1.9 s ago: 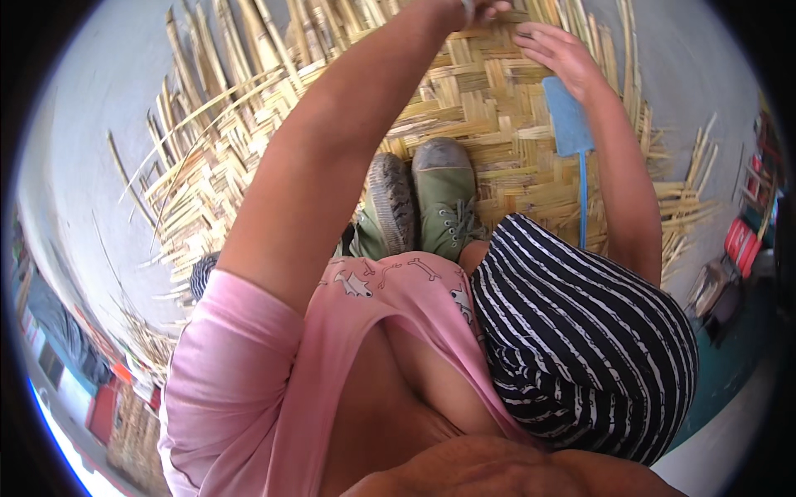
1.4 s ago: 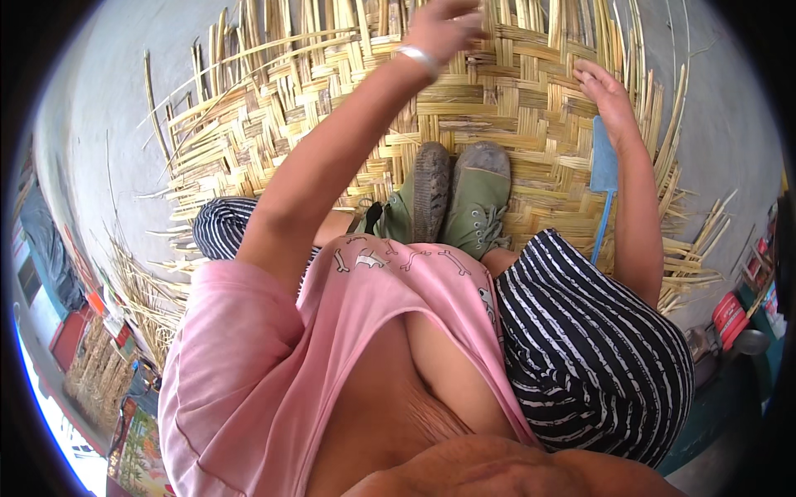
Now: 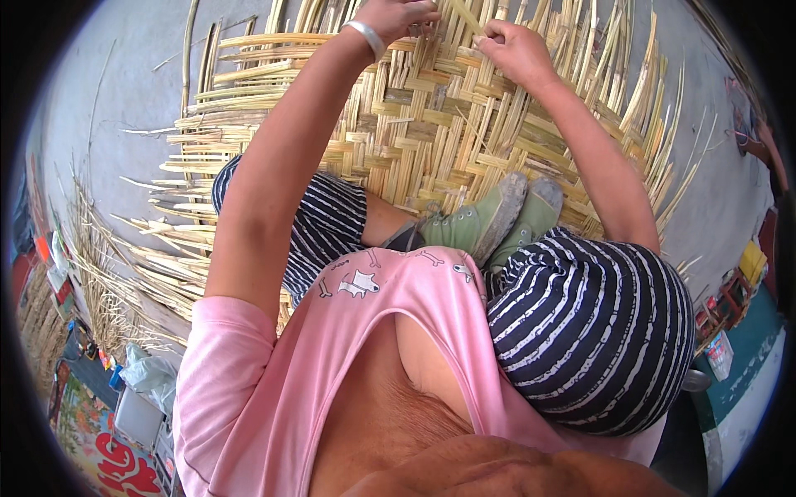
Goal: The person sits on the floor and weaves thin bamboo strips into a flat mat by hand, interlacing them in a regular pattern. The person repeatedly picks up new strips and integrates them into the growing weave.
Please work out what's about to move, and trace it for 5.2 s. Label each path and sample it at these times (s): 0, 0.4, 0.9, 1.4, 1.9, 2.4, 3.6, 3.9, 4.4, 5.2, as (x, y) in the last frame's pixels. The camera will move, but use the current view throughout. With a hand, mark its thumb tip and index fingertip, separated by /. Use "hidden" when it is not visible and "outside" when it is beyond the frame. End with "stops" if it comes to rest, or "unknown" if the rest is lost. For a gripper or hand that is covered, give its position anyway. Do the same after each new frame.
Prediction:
thin bamboo strip: hidden hidden hidden hidden hidden hidden hidden (249, 28) (265, 33) (260, 23)
left hand: (429, 4)/(433, 4) (462, 9)/(445, 14) (458, 15)/(444, 11) (460, 21)/(456, 17) (469, 10)/outside outside outside (406, 15)/(408, 9) (402, 18)/(401, 12) (318, 12)/(327, 10)
right hand: (477, 41)/(485, 42) (483, 37)/(490, 46) (475, 30)/(482, 39) (466, 29)/(472, 34) (461, 39)/(455, 25) (460, 41)/(456, 28) (463, 34)/(459, 29) (469, 36)/(463, 17) (485, 62)/(468, 36) (391, 26)/(391, 16)

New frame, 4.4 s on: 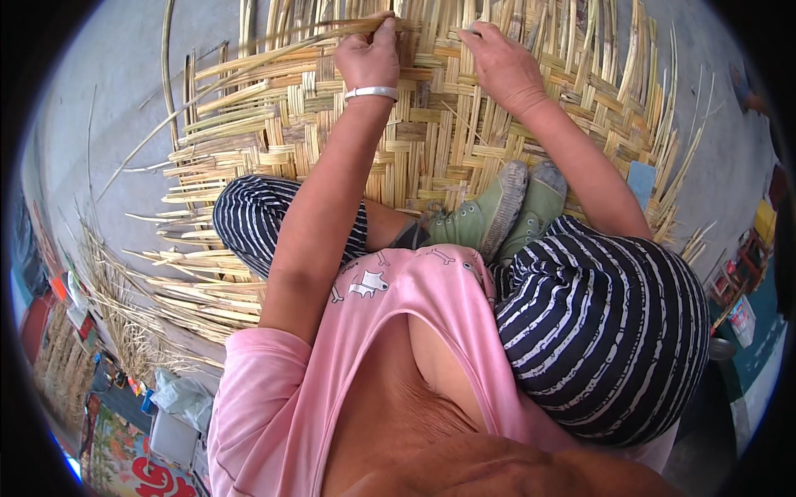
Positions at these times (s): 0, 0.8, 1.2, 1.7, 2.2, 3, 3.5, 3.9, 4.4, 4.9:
thin bamboo strip: hidden hidden hidden hidden hidden hidden (218, 24) (155, 55) (217, 43) (271, 41)
left hand: (391, 22)/(389, 16) (306, 29)/(315, 25) (345, 11)/(346, 6) (350, 12)/(345, 11) (358, 24)/(351, 20) (348, 14)/(348, 15) (325, 14)/(329, 9) (322, 31)/(319, 28) (304, 55)/(297, 42) (468, 8)/outside
right hand: (484, 54)/(462, 30) (383, 31)/(381, 20) (386, 24)/(394, 20) (389, 19)/(393, 20) (388, 17)/(391, 19) (371, 23)/(369, 25) (368, 26)/(370, 28) (377, 36)/(372, 30) (398, 85)/(373, 64) (455, 159)/(443, 141)

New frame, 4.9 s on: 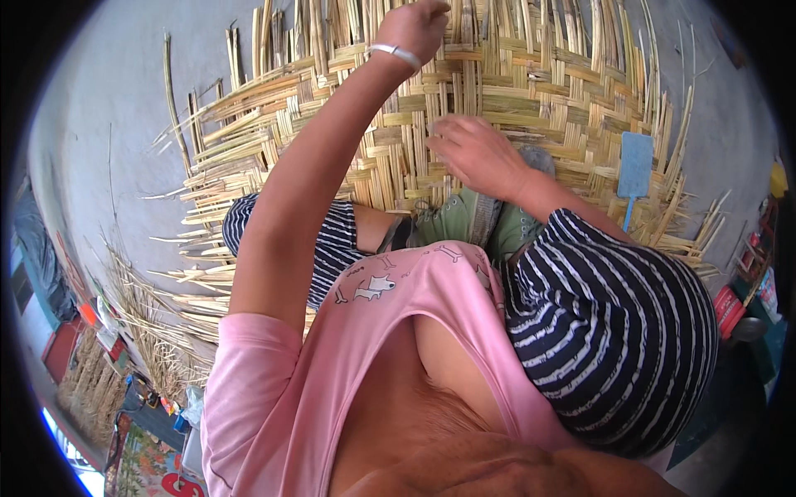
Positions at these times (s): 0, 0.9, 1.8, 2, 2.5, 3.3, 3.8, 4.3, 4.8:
flat bamboo strip: hidden outside hidden hidden (224, 38) (653, 85) (519, 79) (521, 87) (509, 93)
left hand: (438, 17)/(436, 7) outside (426, 35)/(427, 31) (431, 43)/(423, 39) (434, 34)/(428, 32) (544, 94)/(543, 85) (469, 130)/(459, 141) (466, 167)/(463, 168) (447, 183)/(438, 179)
right hand: (448, 159)/(434, 143) (474, 183)/(470, 163) (471, 181)/(467, 165) (471, 184)/(466, 164) (472, 180)/(468, 161) (625, 73)/(607, 57) (503, 93)/(495, 89) (521, 73)/(517, 66) (532, 55)/(525, 56)

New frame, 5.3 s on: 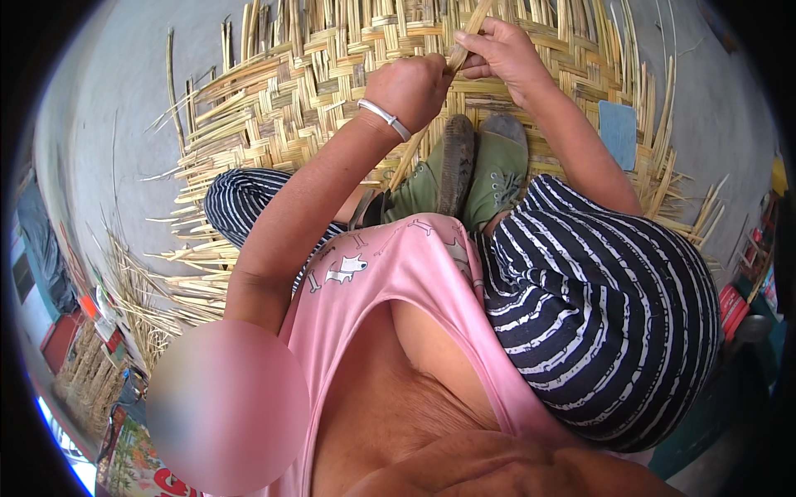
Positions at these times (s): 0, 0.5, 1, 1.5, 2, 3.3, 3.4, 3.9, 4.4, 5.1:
flat bamboo strip: (456, 57) (454, 63) (447, 66) (441, 74) (452, 59) outside outside outside hidden hidden
left hand: (449, 78)/(434, 78) (439, 57)/(435, 52) (445, 85)/(431, 48) outside (439, 107)/(440, 120) (446, 47)/(450, 53) (447, 47)/(451, 53) (465, 7)/(468, 2) (463, 7)/(465, 4) (437, 15)/(436, 14)
right hand: (458, 35)/(459, 40) (457, 39)/(456, 43) (455, 38)/(452, 40) (445, 35)/(443, 38) (463, 25)/(461, 28) outside outside outside outside outside

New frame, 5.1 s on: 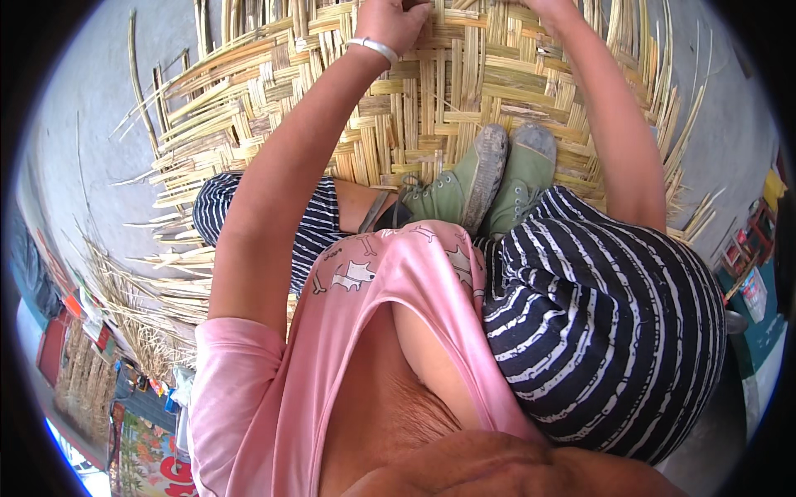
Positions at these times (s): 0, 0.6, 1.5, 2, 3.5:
left hand: (430, 8)/(429, 6) outside (452, 61)/(441, 39) (460, 62)/(462, 39) (457, 86)/(442, 52)
right hand: outside outside outside outside (424, 8)/outside

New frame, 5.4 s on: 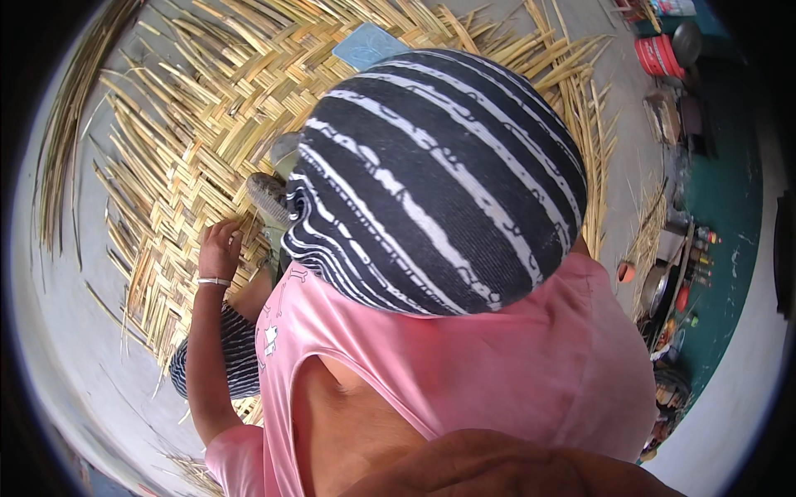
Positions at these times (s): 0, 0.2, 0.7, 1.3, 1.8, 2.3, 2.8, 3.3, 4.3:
long wide bamboo strip: (545, 37) (533, 21) (324, 44) (206, 137) (199, 113) (227, 57) (256, 45) (261, 46) (272, 27)
left hand: (238, 236)/(236, 225) (230, 222)/(227, 213) (203, 124)/(224, 125) (170, 169)/(173, 168) (166, 154)/(171, 149) (184, 108)/(175, 118) (179, 109)/(181, 112) (188, 118)/(186, 120) (145, 92)/(170, 83)
right hand: (515, 150)/(523, 149) (547, 96)/(552, 101) (242, 109)/(239, 108) (293, 51)/(308, 39) (231, 86)/(245, 80) (251, 54)/(251, 51) (263, 49)/(264, 41) (268, 54)/(274, 42) (268, 36)/(275, 36)

